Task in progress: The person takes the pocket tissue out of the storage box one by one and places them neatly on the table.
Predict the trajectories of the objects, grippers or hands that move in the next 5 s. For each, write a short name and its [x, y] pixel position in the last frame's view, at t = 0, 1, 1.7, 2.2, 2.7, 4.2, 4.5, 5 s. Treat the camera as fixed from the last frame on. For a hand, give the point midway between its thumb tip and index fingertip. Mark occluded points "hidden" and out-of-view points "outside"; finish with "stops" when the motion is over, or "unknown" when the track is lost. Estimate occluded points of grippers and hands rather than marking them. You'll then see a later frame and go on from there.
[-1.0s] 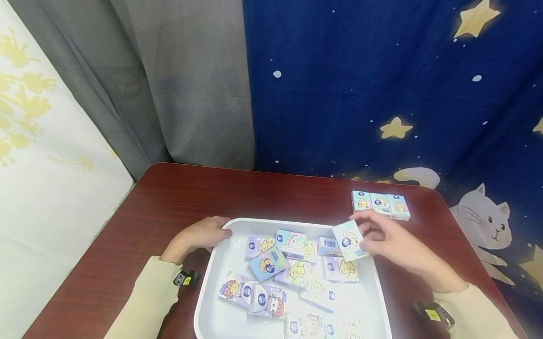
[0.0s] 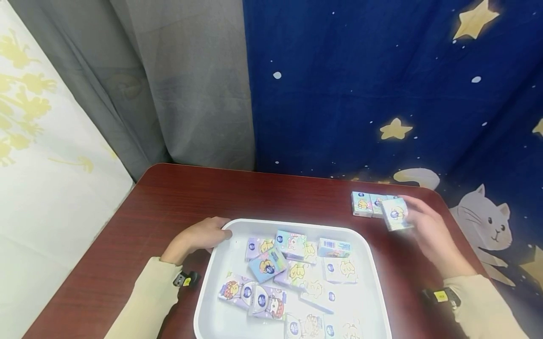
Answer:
light blue tissue pack: [396, 214] [422, 210] [417, 209] stops
right hand: [397, 205] [426, 213] [428, 214] [427, 214] [425, 216] [322, 334] outside outside

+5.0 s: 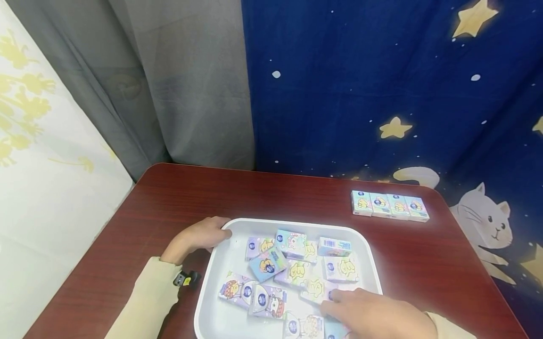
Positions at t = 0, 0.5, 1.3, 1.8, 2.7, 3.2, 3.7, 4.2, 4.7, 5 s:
light blue tissue pack: [338, 331] [339, 327] [355, 242] [371, 221] [366, 228] [365, 225] stops
light blue tissue pack: [335, 247] [335, 247] [335, 247] [335, 247] [335, 247] [335, 247] [335, 247] [335, 247] [335, 247] [324, 247]
right hand: outside [326, 332] [353, 237] [372, 218] [370, 225] [370, 224] [370, 221] [357, 221] [326, 238] [315, 251]

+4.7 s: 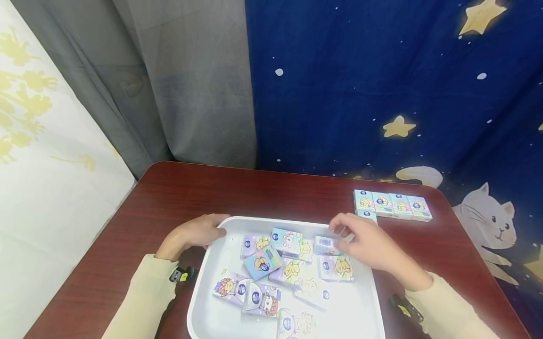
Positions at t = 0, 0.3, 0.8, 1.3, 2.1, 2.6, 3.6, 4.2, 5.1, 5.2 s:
light blue tissue pack: [327, 246] [326, 246] [324, 247] [327, 246] [345, 238] [362, 228] [393, 226] stops
right hand: [328, 237] [316, 250] [317, 254] [318, 249] [339, 229] [358, 218] [392, 220] stops

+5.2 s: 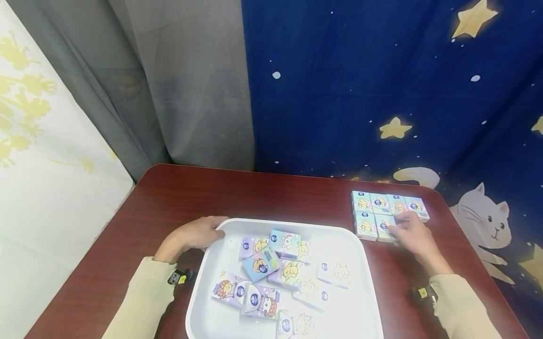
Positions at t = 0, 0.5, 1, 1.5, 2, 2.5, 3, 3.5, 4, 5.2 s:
light blue tissue pack: [260, 265] [260, 265] [260, 265] [260, 265] [260, 265] [260, 265] [260, 265] [255, 269] [263, 266] [344, 226]
right hand: [391, 224] [398, 219] [384, 212] [340, 222] [298, 237] [265, 248] [251, 259] [249, 268] [254, 257] [339, 216]

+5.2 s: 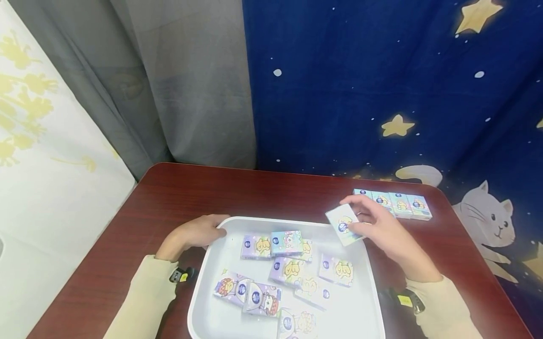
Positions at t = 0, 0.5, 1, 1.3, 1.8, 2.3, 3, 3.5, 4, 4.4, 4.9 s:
light blue tissue pack: [345, 224] [372, 220] [394, 222] [407, 225] stops
right hand: [340, 214] [369, 210] [392, 214] [410, 214] [417, 219] [416, 222] [414, 224] [411, 213] [371, 207] [340, 214] [300, 230]

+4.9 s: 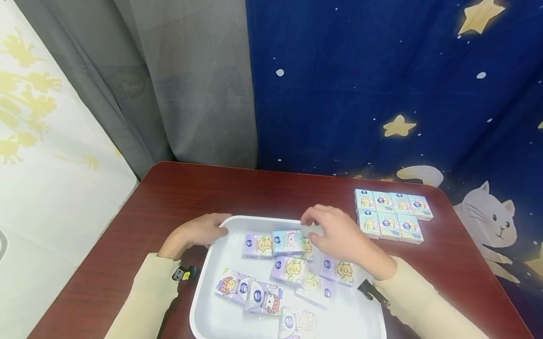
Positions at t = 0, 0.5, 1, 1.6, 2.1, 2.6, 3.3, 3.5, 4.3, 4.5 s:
light blue and pink tissue pack: [288, 242] [288, 242] [284, 247] [287, 249] [293, 252] [303, 246] [327, 234] [335, 231] [369, 223] [380, 222]
right hand: [301, 230] [282, 243] [278, 244] [283, 249] [287, 247] [298, 240] [320, 226] [328, 222] [367, 212] [378, 212]

